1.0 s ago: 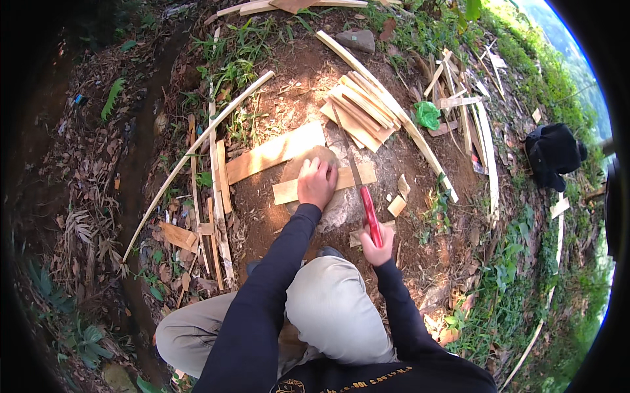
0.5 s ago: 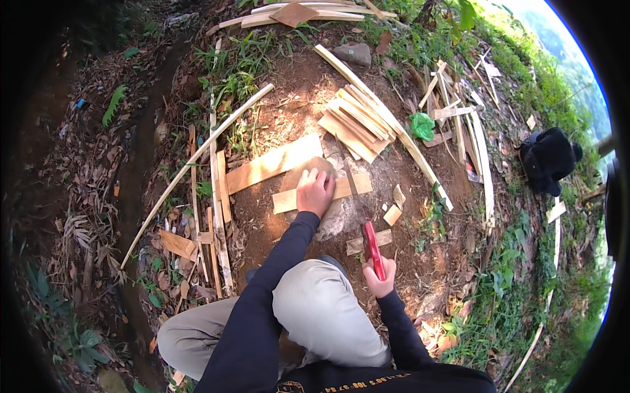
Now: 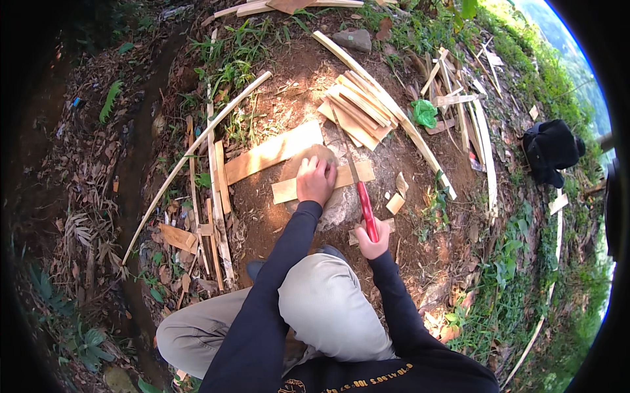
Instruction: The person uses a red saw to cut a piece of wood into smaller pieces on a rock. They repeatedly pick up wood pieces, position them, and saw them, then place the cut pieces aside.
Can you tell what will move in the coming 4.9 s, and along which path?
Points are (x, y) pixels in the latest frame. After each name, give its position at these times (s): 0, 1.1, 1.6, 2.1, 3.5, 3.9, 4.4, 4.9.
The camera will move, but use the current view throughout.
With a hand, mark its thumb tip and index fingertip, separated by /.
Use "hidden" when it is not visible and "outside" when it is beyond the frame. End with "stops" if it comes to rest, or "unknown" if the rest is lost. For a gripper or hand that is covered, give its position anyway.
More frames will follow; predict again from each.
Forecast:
red-handled hand saw: (358, 181) (367, 222) (358, 185) (360, 199) (363, 181) (360, 180) (367, 210) (359, 187)
right hand: (362, 232)/(369, 241) (365, 260)/(374, 268) (358, 242)/(366, 248) (362, 242)/(371, 250) (358, 224)/(360, 232) (359, 232)/(368, 241) (364, 250)/(374, 259) (359, 243)/(368, 252)

